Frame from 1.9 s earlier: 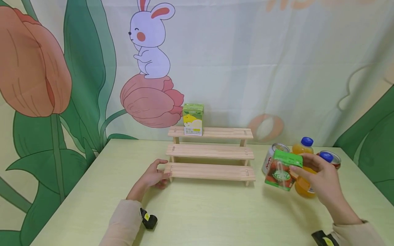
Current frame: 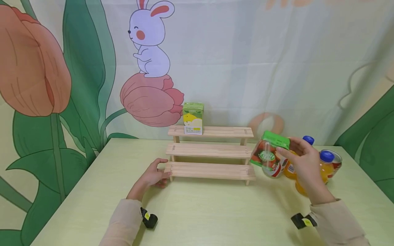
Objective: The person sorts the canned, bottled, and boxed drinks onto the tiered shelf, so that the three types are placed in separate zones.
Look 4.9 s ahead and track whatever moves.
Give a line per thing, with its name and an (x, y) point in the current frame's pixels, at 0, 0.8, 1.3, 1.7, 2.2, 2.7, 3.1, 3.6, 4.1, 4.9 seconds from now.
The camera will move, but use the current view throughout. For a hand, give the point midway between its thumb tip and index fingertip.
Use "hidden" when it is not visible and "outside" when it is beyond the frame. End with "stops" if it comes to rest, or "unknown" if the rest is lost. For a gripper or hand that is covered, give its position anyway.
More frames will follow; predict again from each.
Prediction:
green and red juice box: (268, 151) (264, 144) (261, 139) (260, 136) (255, 131) (251, 125) (248, 120) (244, 117) (239, 115) (235, 112)
right hand: (275, 140) (270, 133) (268, 129) (266, 126) (261, 121) (257, 115) (254, 111) (250, 108) (245, 106) (240, 103)

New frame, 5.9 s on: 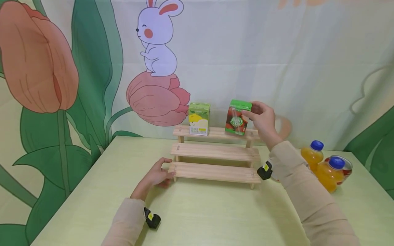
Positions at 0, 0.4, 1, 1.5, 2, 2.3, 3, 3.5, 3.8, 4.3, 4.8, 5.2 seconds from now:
right hand: (241, 108) (239, 107) (235, 108) (236, 108) (240, 107) (245, 108) (250, 115) (253, 121) (254, 125) (259, 133) (265, 141) (270, 147)

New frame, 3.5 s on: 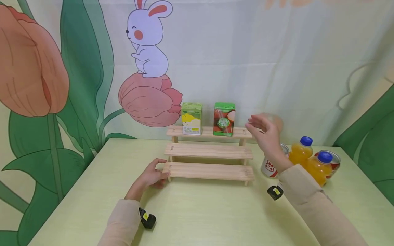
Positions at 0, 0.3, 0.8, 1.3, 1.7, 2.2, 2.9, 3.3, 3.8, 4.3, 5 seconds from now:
right hand: (244, 120) (246, 124) (250, 131) (256, 139) (261, 145) (266, 151) (273, 157) (278, 161) (292, 166) (304, 166) (316, 164)

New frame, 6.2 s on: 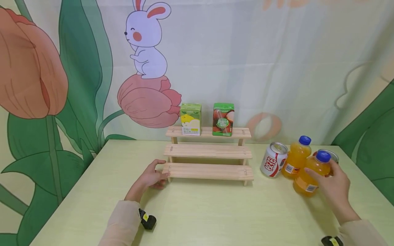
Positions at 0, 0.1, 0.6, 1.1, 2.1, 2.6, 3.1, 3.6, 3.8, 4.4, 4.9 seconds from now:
orange juice bottle with blue cap: (312, 174) (312, 174) (312, 175) (309, 174) (296, 170) (286, 169) (276, 167) (266, 165) (261, 164) (250, 159) (240, 154)
right hand: (306, 158) (306, 159) (306, 159) (302, 158) (292, 154) (282, 153) (274, 151) (264, 150) (258, 149) (247, 143) (238, 140)

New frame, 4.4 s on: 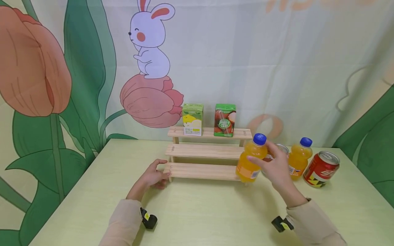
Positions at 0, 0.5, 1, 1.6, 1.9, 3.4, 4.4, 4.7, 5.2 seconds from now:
orange juice bottle with blue cap: (252, 159) (242, 154) (233, 150) (221, 144) (217, 141) (195, 132) stops
right hand: (249, 144) (240, 140) (230, 138) (219, 132) (215, 129) (193, 121) (192, 121) (193, 122) (199, 123)

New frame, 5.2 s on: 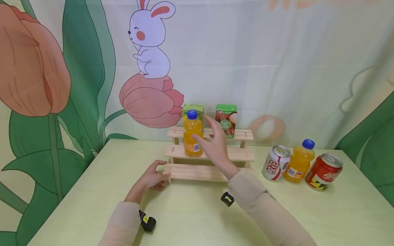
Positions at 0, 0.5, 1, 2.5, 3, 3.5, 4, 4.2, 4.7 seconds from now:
right hand: (199, 124) (204, 132) (209, 140) (233, 164) (247, 164) (259, 160) (276, 153) (282, 151) (293, 147)

